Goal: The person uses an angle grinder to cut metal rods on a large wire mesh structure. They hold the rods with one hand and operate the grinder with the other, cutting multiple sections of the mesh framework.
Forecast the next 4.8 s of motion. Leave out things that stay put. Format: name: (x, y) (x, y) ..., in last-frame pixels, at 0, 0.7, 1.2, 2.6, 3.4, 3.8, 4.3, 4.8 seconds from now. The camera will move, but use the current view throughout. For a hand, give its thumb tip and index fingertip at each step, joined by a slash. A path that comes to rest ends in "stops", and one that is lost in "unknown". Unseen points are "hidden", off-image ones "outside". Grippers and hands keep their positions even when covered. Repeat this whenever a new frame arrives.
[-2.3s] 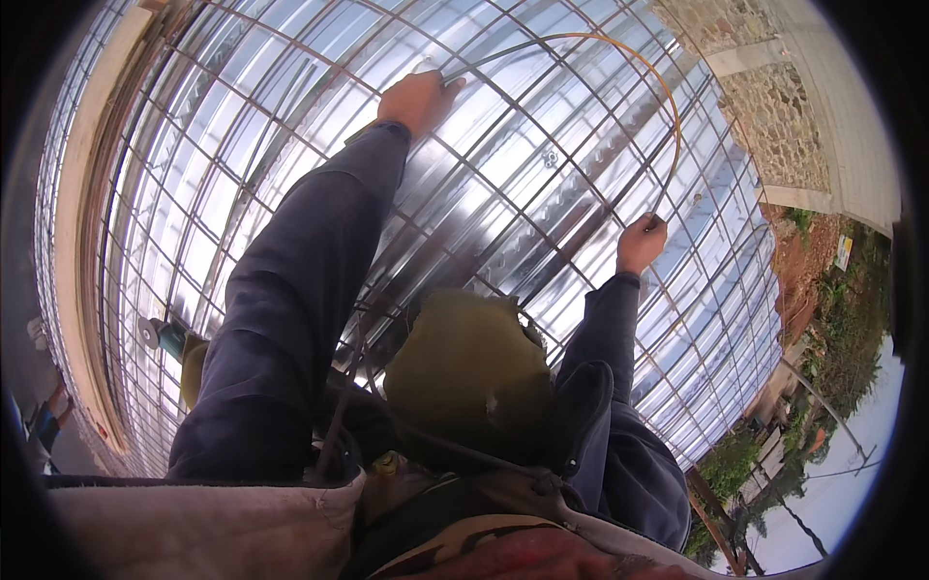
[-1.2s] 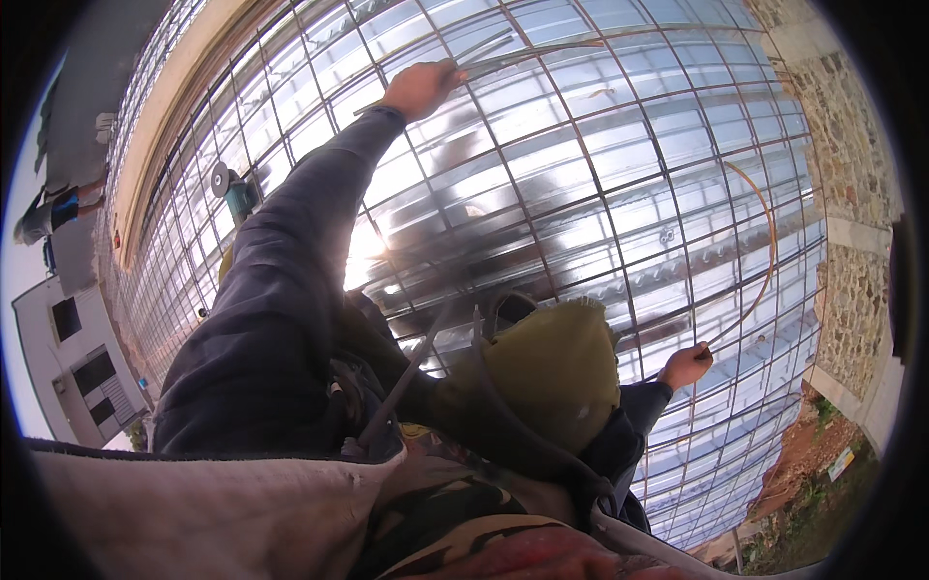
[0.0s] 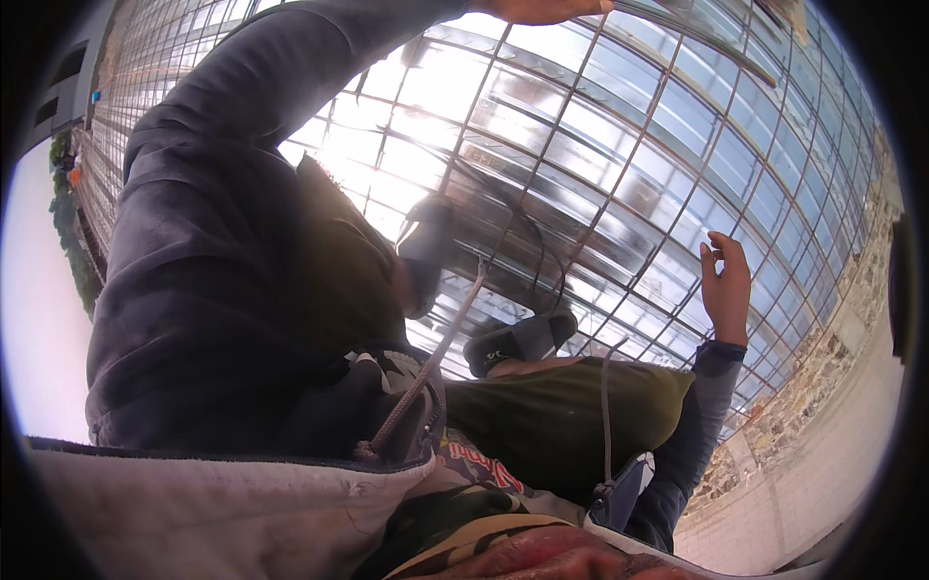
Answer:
teal angle grinder: outside outside (413, 5) (194, 82) hidden hidden hidden hidden
bundle of short metal rods: (646, 14) (279, 301) (273, 386) (201, 363) (110, 278) (113, 257) (91, 230) (89, 217)
left hand: (587, 16)/outside (273, 346)/(278, 360) (270, 428)/(277, 441) (191, 385)/(199, 401) (105, 292)/(112, 302) (109, 258)/(116, 264) (87, 230)/(96, 234) (83, 217)/(88, 221)
right hand: (706, 248)/(714, 235) (552, 232)/(568, 228) (418, 29)/(458, 46) (223, 89)/(231, 66) unknown

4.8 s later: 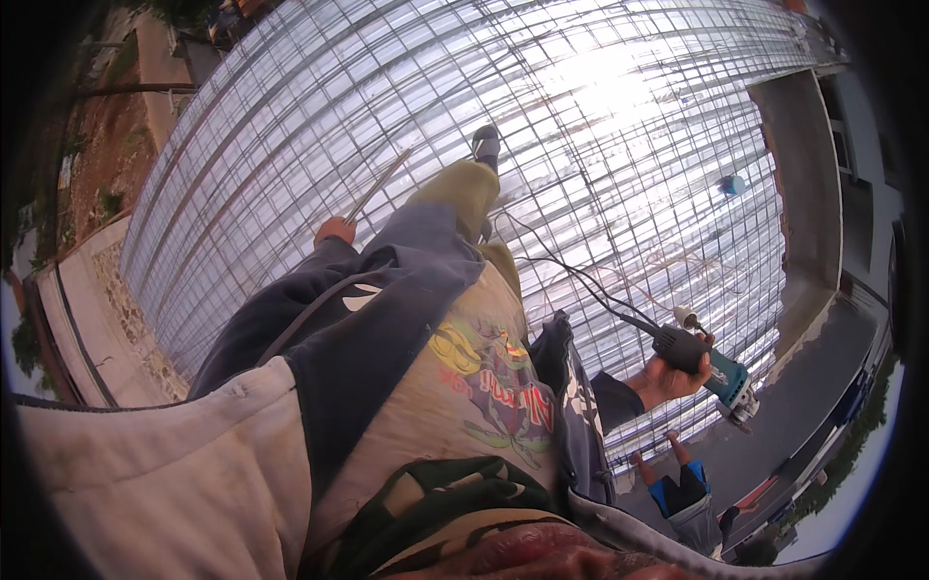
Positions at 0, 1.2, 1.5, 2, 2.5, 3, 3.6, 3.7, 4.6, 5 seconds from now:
teal angle grinder: (711, 370) (623, 178) (636, 149) (636, 136) (636, 143) (634, 153) (654, 171) (667, 174) (821, 219) (860, 176)
bundle of short metal rods: (369, 194) (480, 70) (477, 83) (513, 94) (444, 104) (453, 121) (451, 99) (464, 86) outside outside
extension cord with white socket: (685, 318) (583, 172) (599, 136) (594, 135) (601, 133) (600, 139) (617, 157) (636, 158) (803, 196) (840, 156)
left hand: (355, 221)/(344, 222) (482, 87)/(480, 85) (486, 103)/(487, 98) (525, 107)/(522, 108) (442, 132)/(437, 132) (425, 157)/(422, 159) (425, 144)/(420, 150) (440, 135)/(434, 143) outside/(520, 3) (608, 12)/(592, 14)
right hand: (706, 360)/(712, 336) (607, 183)/(613, 192) (618, 159)/(623, 166) (620, 149)/(624, 155) (620, 155)/(623, 160) (620, 161)/(624, 161) (642, 176)/(645, 178) (656, 176)/(660, 179) (814, 204)/(813, 211) (853, 164)/(849, 165)

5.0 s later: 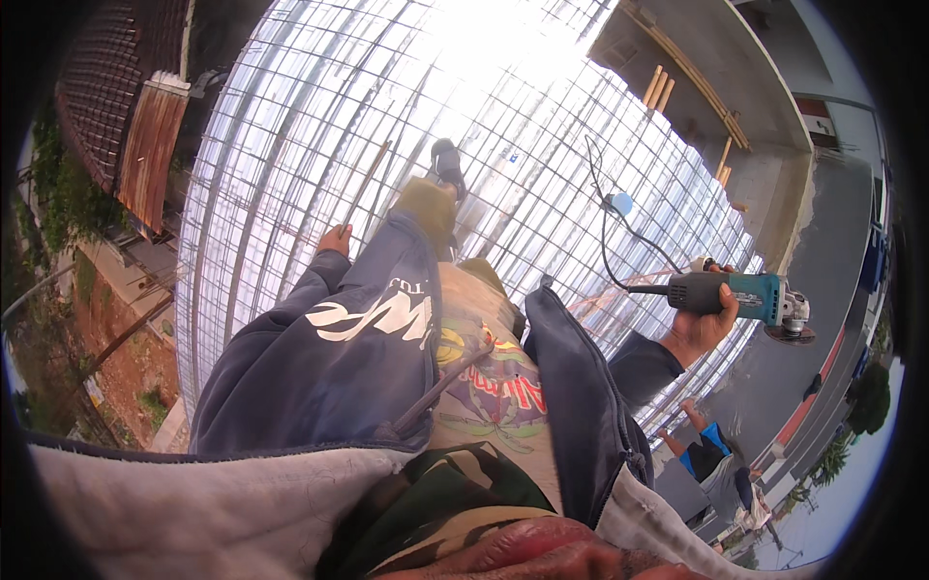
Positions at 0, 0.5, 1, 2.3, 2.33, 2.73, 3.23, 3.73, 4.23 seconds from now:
teal angle grinder: (743, 296) (662, 63) (555, 17) (523, 18) (530, 19) (562, 39) (552, 33) (516, 17) (505, 14)
bundle of short metal rods: (360, 191) (364, 132) (407, 60) (383, 54) stops
long thin metal rods: hidden hidden hidden (416, 54) (416, 54) (436, 62) (419, 60) (410, 58) (406, 59)
extension cord with white socket: (703, 267) (627, 85) (548, 33) (525, 41) (528, 42) (553, 58) hidden hidden hidden
left hand: (350, 224)/(343, 231) (362, 147)/(356, 152) (405, 73)/(400, 78) (421, 70)/(411, 71) (426, 71)/(415, 72) (432, 77)/(426, 74) (416, 73)/(412, 69) (406, 69)/(402, 65) (402, 69)/(398, 65)
right hand: (725, 290)/(728, 267) (650, 83)/(656, 83) (563, 41)/(567, 36) (530, 30)/(536, 28) (535, 32)/(542, 30) (562, 48)/(567, 53) (555, 44)/(574, 49) (515, 22)/(531, 31) (500, 18)/(517, 25)

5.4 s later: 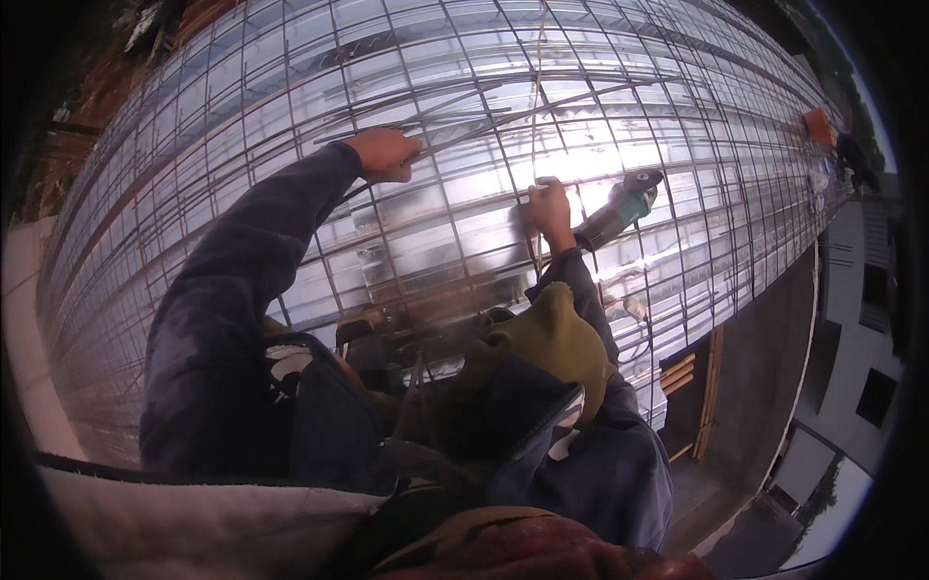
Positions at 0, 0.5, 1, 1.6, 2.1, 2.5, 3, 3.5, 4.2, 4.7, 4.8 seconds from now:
long thin metal rods: (421, 154) (431, 184) (428, 215) (418, 220) (405, 219) (321, 266) (321, 246) (322, 249) (309, 255) (310, 251) (319, 250)
extension cord with white socket: (627, 309) (626, 312) (625, 304) hidden hidden hidden hidden hidden hidden (598, 325) (617, 334)
left hand: (403, 170)/(404, 160) (410, 194)/(410, 183) (426, 229)/(420, 226) (431, 220)/(420, 228) (415, 217)/(402, 232) (329, 267)/(323, 274) (325, 253)/(320, 244) (329, 256)/(320, 238) (316, 256)/(310, 247) stops
right hand: (531, 188)/(540, 184) (712, 211)/(709, 208) (691, 165)/(701, 157) (578, 157)/(606, 153) (573, 172)/(606, 169) (503, 179)/(533, 171) (508, 233)/(513, 212) (524, 252)/(510, 241) (535, 201)/(543, 193) (675, 175)/(675, 179) (727, 215)/(729, 222)

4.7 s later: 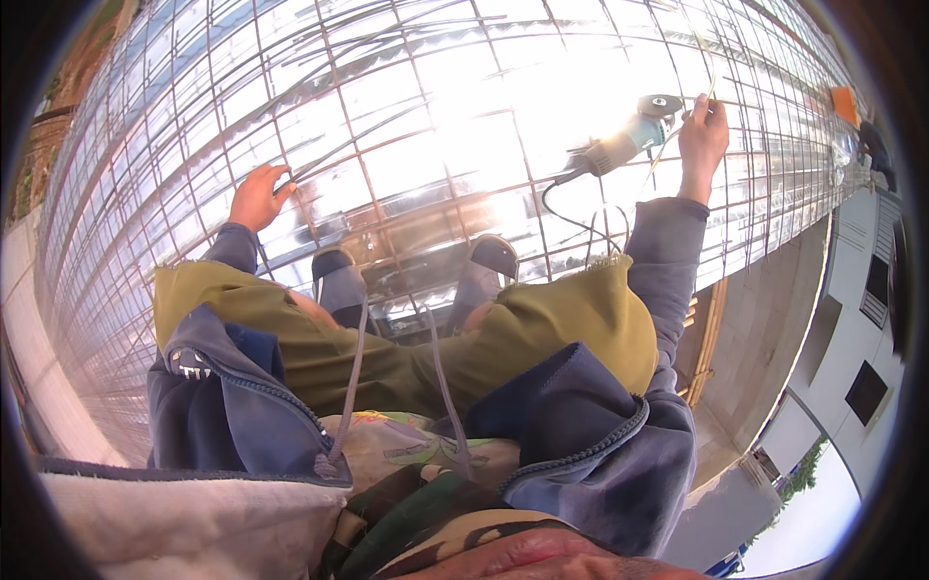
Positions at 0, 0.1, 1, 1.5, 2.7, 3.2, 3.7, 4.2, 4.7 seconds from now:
teal angle grinder: (630, 141) (630, 141) (635, 148) (531, 125) (408, 139) (448, 150) (496, 131) (446, 105) (439, 107)
long thin metal rods: (287, 180) (298, 177) (301, 175) (316, 165) (301, 177) (301, 177) (321, 161) (331, 158) (333, 160)
extension cord with white socket: (610, 257) (630, 268) hidden hidden hidden hidden hidden hidden hidden
left hand: (291, 186)/(286, 169) (296, 185)/(291, 169) (301, 183)/(301, 172) (327, 166)/(330, 157) (462, 201)/(471, 193) (503, 208)/(507, 199) (352, 151)/(342, 142) (345, 155)/(339, 161) (347, 155)/(341, 160)
right hand: (703, 101)/(702, 106) (759, 157)/(759, 165) (637, 141)/(636, 144) (566, 132)/(555, 124) (513, 123)/(458, 124) (555, 133)/(510, 125) (548, 137)/(552, 136) (509, 122)/(523, 111) (497, 130)/(517, 115)

